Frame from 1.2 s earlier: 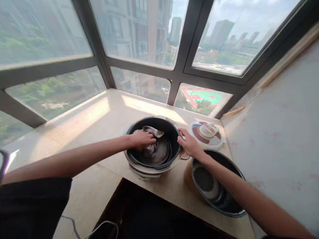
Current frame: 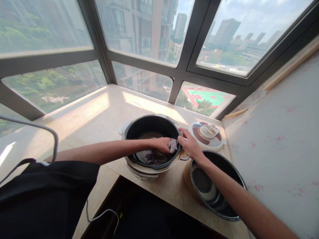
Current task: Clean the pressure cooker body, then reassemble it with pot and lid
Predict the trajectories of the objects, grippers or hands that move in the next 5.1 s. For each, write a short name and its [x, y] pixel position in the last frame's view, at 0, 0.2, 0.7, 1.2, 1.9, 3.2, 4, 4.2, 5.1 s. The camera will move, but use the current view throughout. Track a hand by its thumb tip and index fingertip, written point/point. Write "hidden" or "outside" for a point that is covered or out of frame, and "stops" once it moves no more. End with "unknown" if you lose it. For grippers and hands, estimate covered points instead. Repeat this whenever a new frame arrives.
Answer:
gray-purple cleaning cloth: [163, 150] [166, 147] [153, 139] [160, 150] [170, 134] [163, 156] [182, 148] [180, 147] [178, 150]
left hand: [170, 155]/[173, 150] [169, 146]/[170, 139] [150, 140]/[155, 136] [159, 160]/[164, 159] [176, 132]/[173, 125] [162, 161]/[161, 157] [181, 151]/[177, 148] [180, 153]/[177, 149] [177, 159]/[174, 150]

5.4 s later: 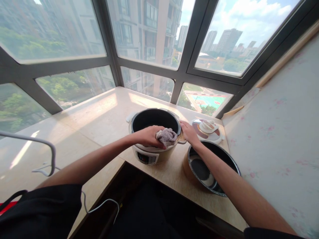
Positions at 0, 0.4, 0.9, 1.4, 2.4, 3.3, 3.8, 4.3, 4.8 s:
gray-purple cleaning cloth: [166, 137] [166, 141] [160, 140] [149, 129] [156, 130] [131, 110] [126, 123] [125, 134] [142, 152]
left hand: [165, 148]/[169, 137] [163, 149]/[168, 139] [157, 147]/[165, 139] [138, 121]/[149, 124] [153, 133]/[159, 127] [130, 114]/[133, 106] [126, 131]/[127, 121] [122, 146]/[129, 136] [136, 172]/[147, 160]

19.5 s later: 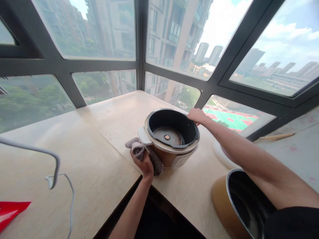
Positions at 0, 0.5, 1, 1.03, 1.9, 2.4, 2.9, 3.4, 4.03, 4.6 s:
gray-purple cleaning cloth: [145, 154] [152, 153] [161, 151] [163, 153] [146, 129] [146, 129] [143, 137] [142, 157] [197, 233] [211, 238]
cream and gold pressure cooker body: [171, 138] [170, 140] [174, 134] [174, 134] [175, 136] [175, 137] [176, 146] [179, 148] stops
right hand: [187, 118]/[189, 118] [197, 129]/[197, 130] unknown

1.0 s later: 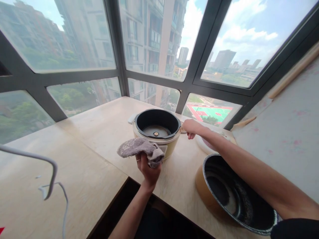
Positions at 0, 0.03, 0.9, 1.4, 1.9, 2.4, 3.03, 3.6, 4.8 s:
gray-purple cleaning cloth: [143, 150] [145, 152] [127, 132] [127, 132] [125, 139] [121, 157] [171, 212] [185, 216] [147, 163]
cream and gold pressure cooker body: [157, 133] [157, 133] [157, 135] [157, 135] [157, 143] stops
left hand: [157, 156]/[149, 148] [161, 159]/[155, 150] [126, 121]/[123, 118] [132, 120]/[130, 119] [131, 126]/[129, 125] [125, 144]/[119, 141] [176, 219]/[174, 196] [193, 227]/[191, 203] [149, 167]/[147, 151]

